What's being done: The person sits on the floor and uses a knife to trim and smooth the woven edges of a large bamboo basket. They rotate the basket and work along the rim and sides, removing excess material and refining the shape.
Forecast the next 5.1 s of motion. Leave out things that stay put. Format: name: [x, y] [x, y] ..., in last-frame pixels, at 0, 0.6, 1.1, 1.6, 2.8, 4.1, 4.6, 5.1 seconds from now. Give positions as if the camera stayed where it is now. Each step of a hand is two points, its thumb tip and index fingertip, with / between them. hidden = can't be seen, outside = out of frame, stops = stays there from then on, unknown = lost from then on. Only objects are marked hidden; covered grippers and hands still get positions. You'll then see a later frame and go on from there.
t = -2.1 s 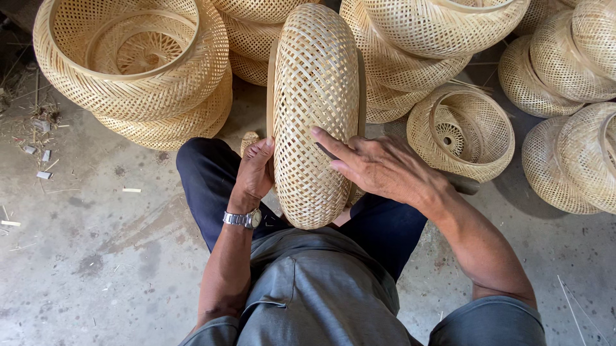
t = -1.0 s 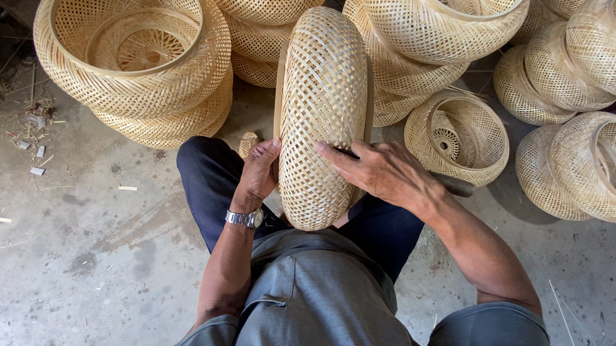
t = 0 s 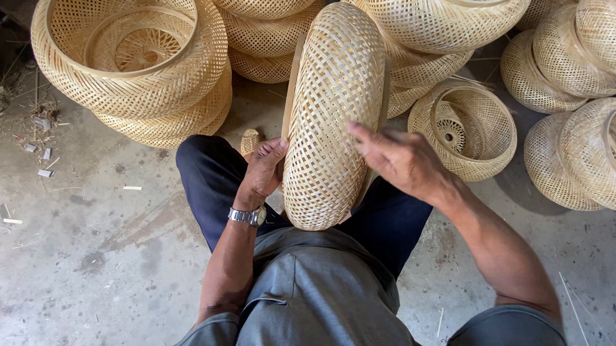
large woven bamboo basket: [334, 115] [309, 117] [312, 113] [307, 112] [298, 110] [324, 111] [319, 110] [320, 107]
knife with wooden handle: [404, 161] [404, 167] [384, 212] [370, 197] [355, 201] [415, 152] [391, 202] [389, 181]
left hand: [283, 142]/[299, 143] [259, 145]/[275, 145] [262, 142]/[278, 143] [263, 137]/[279, 136] [271, 141]/[285, 138] [279, 127]/[294, 128] [275, 124]/[289, 125] [279, 121]/[293, 122]
right hand: [361, 154]/[350, 121] [383, 127]/[383, 98] [369, 178]/[364, 147] [334, 186]/[335, 142] [326, 160]/[333, 118] [343, 165]/[312, 142] [334, 219]/[308, 200] [358, 161]/[356, 125]

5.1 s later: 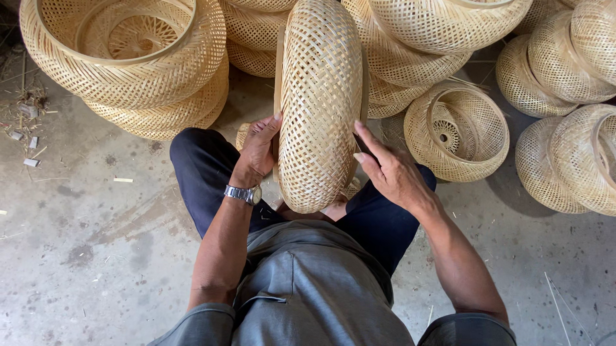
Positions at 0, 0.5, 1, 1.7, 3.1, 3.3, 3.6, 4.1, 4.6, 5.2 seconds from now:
large woven bamboo basket: [321, 102] [311, 99] [308, 98] [305, 97] [309, 99] [310, 98] [307, 98] [306, 98] [308, 98] [300, 99]
knife with wooden handle: [390, 178] [362, 189] [357, 184] [365, 197] [370, 182] [374, 181] [371, 195] [368, 186] [397, 182] [372, 171]
right hand: [359, 158]/[358, 120] [327, 175]/[329, 133] [326, 171]/[324, 132] [323, 185]/[313, 159] [336, 167]/[333, 127] [336, 168]/[327, 134] [329, 184]/[315, 160] [336, 168]/[337, 132] [342, 166]/[340, 119] [344, 142]/[343, 116]

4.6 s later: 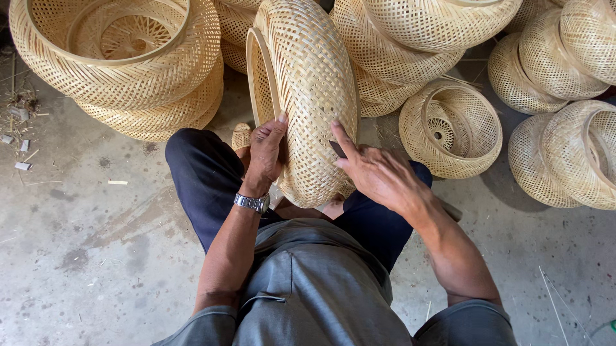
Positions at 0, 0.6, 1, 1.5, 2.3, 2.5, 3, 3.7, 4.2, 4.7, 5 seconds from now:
large woven bamboo basket: [304, 98] [296, 99] [296, 99] [296, 99] [294, 100] [297, 102] [294, 101] [317, 126] [317, 123] [319, 93] [318, 87]
knife with wooden handle: [395, 181] [370, 170] [379, 171] [368, 178] [368, 168] [372, 165] [383, 138] [391, 158] [379, 183] [366, 194] [362, 196]
left hand: [281, 118]/[293, 122] [266, 116]/[279, 118] [253, 117]/[269, 118] [255, 118]/[270, 120] [271, 129]/[282, 132] [278, 133]/[289, 135] [290, 144]/[305, 152] [305, 148]/[318, 147] [256, 85]/[283, 91] [254, 78]/[274, 78] [243, 80]/[265, 82]
right hand: [340, 165]/[338, 119] [341, 142]/[340, 115] [359, 135]/[365, 106] [357, 136]/[351, 128] [357, 132]/[348, 132] [363, 124]/[353, 126] [373, 94]/[360, 106] [377, 121]/[371, 128] [366, 146]/[367, 145] [348, 167]/[352, 167] [341, 172]/[344, 173]

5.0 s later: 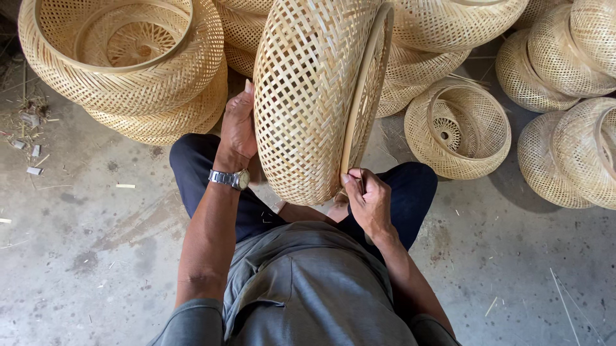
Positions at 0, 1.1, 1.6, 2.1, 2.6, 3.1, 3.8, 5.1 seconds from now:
large woven bamboo basket: [321, 90] [298, 93] [302, 97] [293, 107] [286, 106] [296, 105] [315, 114] [302, 107]
knife with wooden handle: [367, 199] [372, 208] [381, 190] [381, 172] [375, 163] [378, 158] [405, 144] [372, 181]
left hand: [247, 86]/[269, 87] [229, 110]/[251, 108] [244, 125]/[263, 131] [278, 140]/[290, 155] [301, 146]/[308, 152] [321, 157]/[323, 151] [330, 191]/[335, 188] [328, 158]/[323, 139]
right hand: [345, 175]/[349, 176] [375, 168]/[354, 163] [366, 157]/[361, 146] [373, 130]/[367, 127] [371, 120]/[363, 126] [375, 114]/[370, 130] [391, 132]/[386, 128] [368, 152]/[364, 156]

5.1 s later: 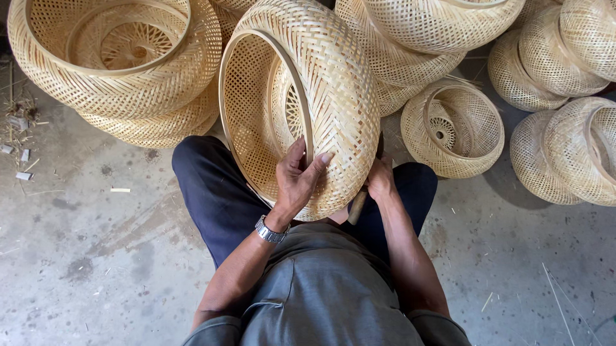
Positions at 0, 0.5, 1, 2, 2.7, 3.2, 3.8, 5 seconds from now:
large woven bamboo basket: [300, 108] [313, 116] [315, 116] [337, 114] [306, 90] [295, 99] [309, 111] [301, 110]
knife with wooden handle: [369, 181] [393, 166] [404, 154] [400, 163] [379, 186] [372, 200] [381, 196] [363, 151]
left hand: [328, 158]/[322, 139] [342, 184]/[339, 166] [331, 172]/[334, 164] [314, 74]/[324, 94] [308, 126]/[316, 142] [334, 161]/[326, 166] [323, 167]/[318, 170] [261, 153]/[270, 144]
right hand: [364, 152]/[361, 156] [394, 127]/[387, 134] [406, 144]/[381, 134] [395, 135]/[387, 132] [382, 155]/[371, 141] [376, 177]/[366, 169] [390, 162]/[373, 156] [357, 117]/[355, 129]

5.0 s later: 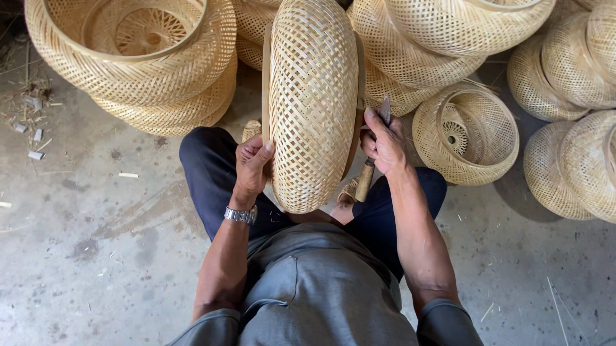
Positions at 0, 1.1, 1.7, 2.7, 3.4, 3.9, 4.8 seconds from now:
knife with wooden handle: [374, 148] [389, 135] [405, 137] [417, 159] [398, 160] [406, 159] [385, 170]
right hand: [370, 112]/[367, 125] [338, 133]/[329, 92] [337, 134]/[314, 106] [390, 127]/[386, 103] [345, 140]/[334, 101] [375, 121]/[373, 92] [347, 151]/[347, 109]

